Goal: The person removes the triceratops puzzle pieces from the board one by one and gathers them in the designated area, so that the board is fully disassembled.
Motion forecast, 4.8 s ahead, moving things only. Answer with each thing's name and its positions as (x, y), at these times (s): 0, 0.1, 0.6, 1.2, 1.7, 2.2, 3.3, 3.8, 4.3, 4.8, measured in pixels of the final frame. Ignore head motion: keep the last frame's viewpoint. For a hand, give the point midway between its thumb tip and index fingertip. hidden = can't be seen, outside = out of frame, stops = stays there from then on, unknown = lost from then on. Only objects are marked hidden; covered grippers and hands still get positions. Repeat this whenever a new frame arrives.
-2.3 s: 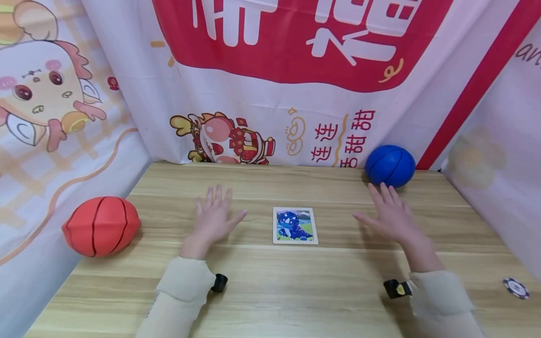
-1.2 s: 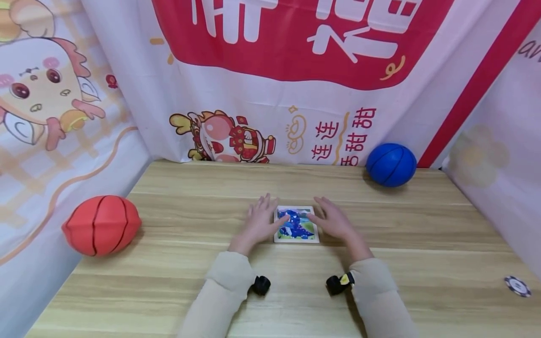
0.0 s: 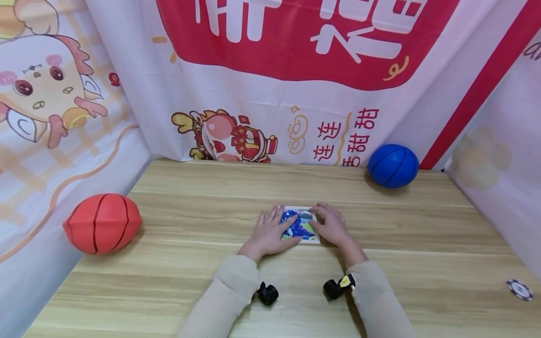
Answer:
sky and mountain corner puzzle piece: (307, 214) (307, 214) (307, 214) (308, 213) (317, 208) (364, 202) (386, 210) stops
right hand: (305, 215) (305, 215) (305, 213) (306, 211) (317, 206) (361, 201) (384, 208) (345, 206) (299, 212) (297, 215)

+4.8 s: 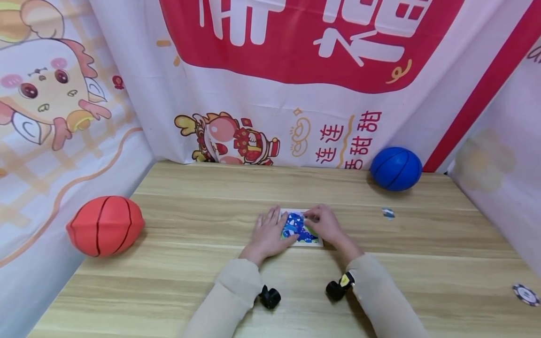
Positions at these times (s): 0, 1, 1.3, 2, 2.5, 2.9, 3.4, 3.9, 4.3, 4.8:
blue and white edge puzzle piece: (299, 218) (299, 218) (299, 218) (299, 216) (300, 215) (304, 209) (354, 199) (367, 206) stops
right hand: (299, 218) (300, 216) (298, 211) (297, 212) (297, 214) (305, 208) (350, 200) (368, 206) stops

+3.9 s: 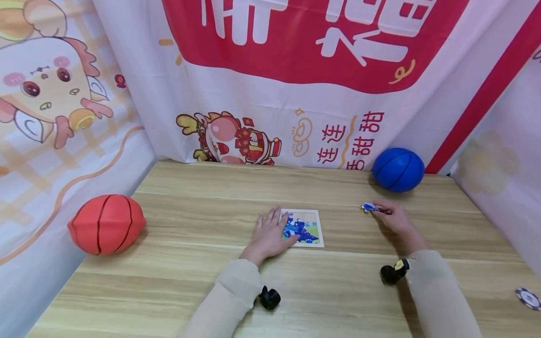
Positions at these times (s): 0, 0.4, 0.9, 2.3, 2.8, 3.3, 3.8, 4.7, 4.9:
right hand: (369, 207) (368, 210) (368, 206) (289, 220) (288, 220) (287, 219) (287, 212) stops

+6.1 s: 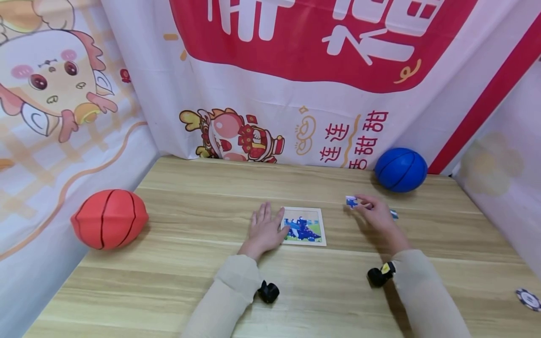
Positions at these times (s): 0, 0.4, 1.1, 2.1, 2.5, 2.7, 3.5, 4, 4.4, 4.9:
green and light blue puzzle piece: (314, 226) (314, 226) (314, 226) (314, 226) (314, 226) (314, 226) (316, 226) (317, 223) (346, 214) (392, 222)
right hand: (349, 200) (351, 205) (347, 206) (319, 219) (313, 225) (313, 224) (313, 223) (315, 221) (345, 215) (391, 222)

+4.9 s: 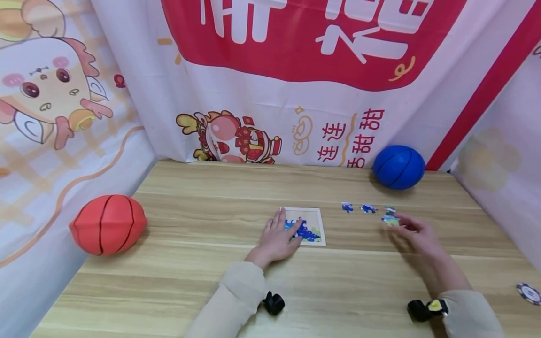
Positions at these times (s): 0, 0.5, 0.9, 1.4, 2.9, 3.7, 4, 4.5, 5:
green and light blue puzzle piece: (391, 220) (398, 228) stops
right hand: (389, 220) (398, 227) (397, 226) (395, 226) (307, 220) (301, 224) (301, 224) (301, 224) (303, 220)

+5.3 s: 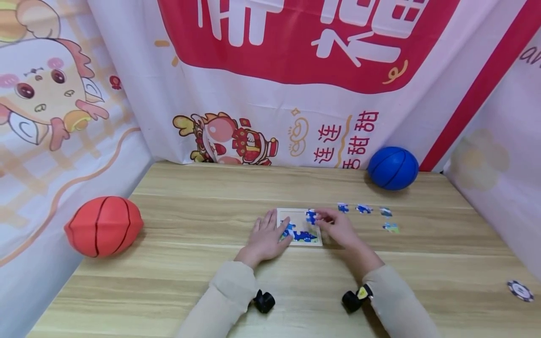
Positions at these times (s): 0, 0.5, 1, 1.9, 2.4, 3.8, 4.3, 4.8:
dark blue puzzle piece: (312, 217) (360, 214) (375, 220) (369, 223) stops
right hand: (311, 216) (358, 213) (374, 220) (368, 221) (368, 215) (286, 224) stops

